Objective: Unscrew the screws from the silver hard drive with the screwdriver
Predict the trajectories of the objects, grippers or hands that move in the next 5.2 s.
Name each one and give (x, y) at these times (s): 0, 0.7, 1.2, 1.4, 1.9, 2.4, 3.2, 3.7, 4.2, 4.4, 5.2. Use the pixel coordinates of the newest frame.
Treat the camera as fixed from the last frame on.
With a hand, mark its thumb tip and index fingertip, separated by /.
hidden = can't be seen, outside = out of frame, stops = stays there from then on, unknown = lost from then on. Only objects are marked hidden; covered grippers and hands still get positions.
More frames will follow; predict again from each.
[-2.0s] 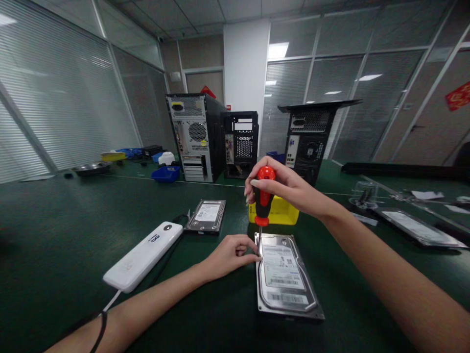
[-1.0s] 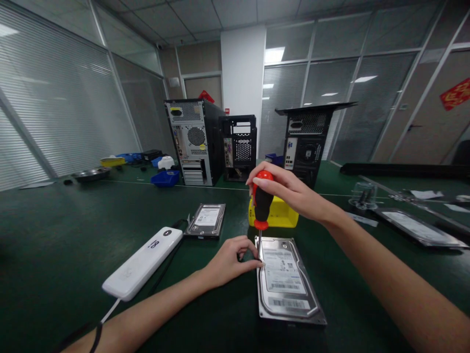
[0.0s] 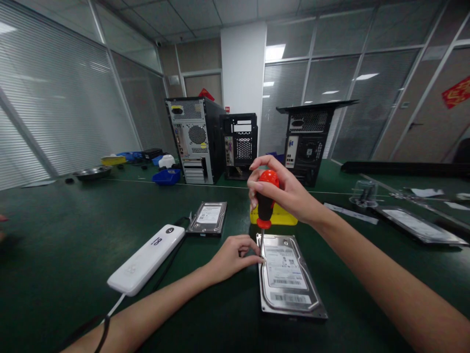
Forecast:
red and black screwdriver: (266, 207) (265, 208) (268, 207) (267, 207) (268, 208) (271, 207) (272, 207) (275, 208) (272, 206) stops
left hand: (266, 262)/(259, 259) (266, 263)/(260, 259) (265, 262)/(259, 259) (266, 263)/(258, 259) (265, 263)/(260, 260) (264, 262)/(259, 258) (267, 265)/(261, 259) (249, 232)/(251, 249) (257, 240)/(254, 240) (258, 244)/(255, 240) (261, 245)/(263, 244)
right hand: (252, 187)/(252, 172) (255, 193)/(255, 184) (265, 180)/(260, 181) (266, 181)/(260, 180) (277, 173)/(261, 181) (266, 179)/(266, 180) (279, 170)/(269, 178) (265, 183)/(271, 178) (261, 183)/(268, 179) (272, 171)/(258, 174) (269, 178)/(263, 179)

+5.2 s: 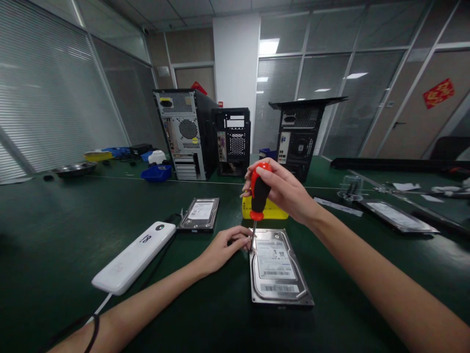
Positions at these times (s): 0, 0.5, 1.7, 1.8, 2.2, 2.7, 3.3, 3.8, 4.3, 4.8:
left hand: (252, 239)/(254, 238) (252, 239)/(256, 239) (254, 239)/(257, 239) (253, 239)/(257, 236) (253, 239)/(256, 235) (252, 239)/(255, 231) (252, 240)/(256, 233) (251, 239)/(256, 236) (255, 256)/(255, 243) (255, 255)/(256, 245)
right hand: (257, 171)/(253, 172) (258, 170)/(254, 171) (261, 168)/(243, 172) (256, 174)/(250, 175) (264, 165)/(243, 168) (263, 165)/(250, 167) (262, 165)/(244, 167) (244, 170)/(238, 178) (252, 188)/(254, 184) (256, 181)/(236, 179)

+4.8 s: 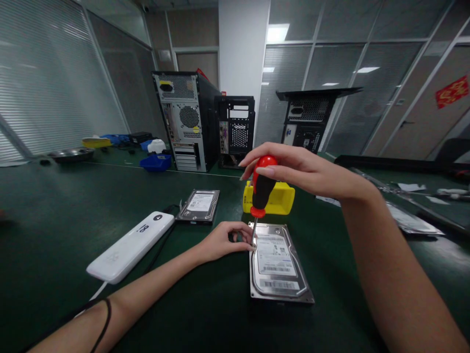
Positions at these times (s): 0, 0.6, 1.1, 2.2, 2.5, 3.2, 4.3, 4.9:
left hand: (255, 250)/(256, 240) (254, 252)/(256, 240) (254, 252)/(255, 239) (255, 251)/(255, 240) (255, 250)/(259, 235) (255, 254)/(261, 236) (256, 252)/(257, 238) (244, 255)/(260, 236)
right hand: (264, 172)/(240, 168) (258, 171)/(254, 171) (261, 168)/(248, 168) (259, 180)/(252, 177) (255, 167)/(252, 169) (251, 175)/(258, 174) (259, 165)/(243, 165) (255, 161)/(245, 175)

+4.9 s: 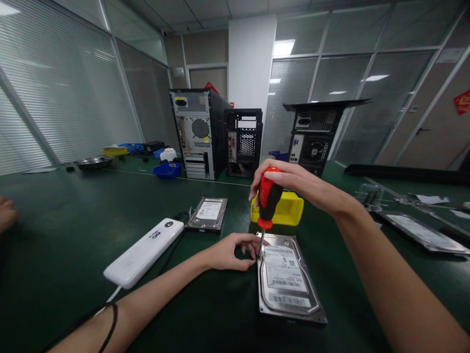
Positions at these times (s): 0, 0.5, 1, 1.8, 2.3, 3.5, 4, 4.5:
left hand: (254, 267)/(269, 247) (257, 268)/(273, 246) (261, 291)/(273, 245) (260, 283)/(271, 248) (261, 255)/(264, 242) (267, 254)/(266, 250) stops
right hand: (266, 175)/(257, 188) (255, 181)/(255, 186) (255, 180)/(260, 189) (262, 181)/(262, 180) (260, 185)/(267, 178) (246, 189)/(250, 176) (264, 170)/(252, 172) (276, 165)/(254, 176)

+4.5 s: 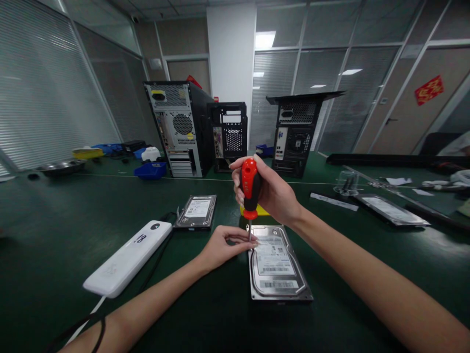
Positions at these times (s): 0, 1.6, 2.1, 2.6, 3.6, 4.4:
red and black screwdriver: (250, 196) (259, 197) (255, 200) (255, 197) (260, 197) (253, 194)
left hand: (257, 247)/(257, 240) (271, 289)/(267, 294) unknown
right hand: (255, 157)/(235, 169) (252, 173)/(258, 165) (253, 170)/(251, 170) (260, 162)/(248, 167) (252, 173)/(256, 169) (259, 163)/(243, 163)

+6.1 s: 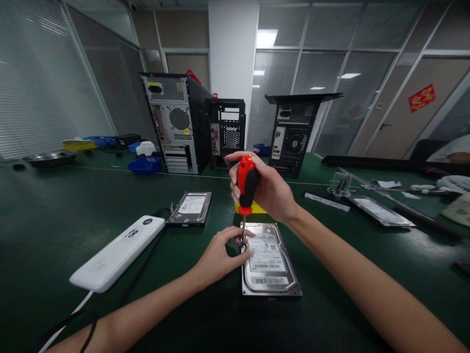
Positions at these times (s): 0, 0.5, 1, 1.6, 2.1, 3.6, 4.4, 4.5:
red and black screwdriver: (246, 192) (242, 194) (245, 194) (247, 198) (243, 195) (332, 214) (299, 223) (298, 222)
left hand: (252, 254)/(254, 238) (252, 250)/(251, 234) (247, 245)/(250, 236) (246, 245)/(249, 237) (248, 245)/(246, 235) (240, 228)/(247, 232) (240, 224)/(246, 232) (240, 223)/(247, 232)
right hand: (255, 159)/(232, 161) (238, 161)/(231, 167) (227, 180)/(237, 165) (231, 188)/(245, 171) (240, 162)/(227, 168) (311, 188)/(317, 191) (296, 228)/(290, 217) (293, 226)/(288, 214)

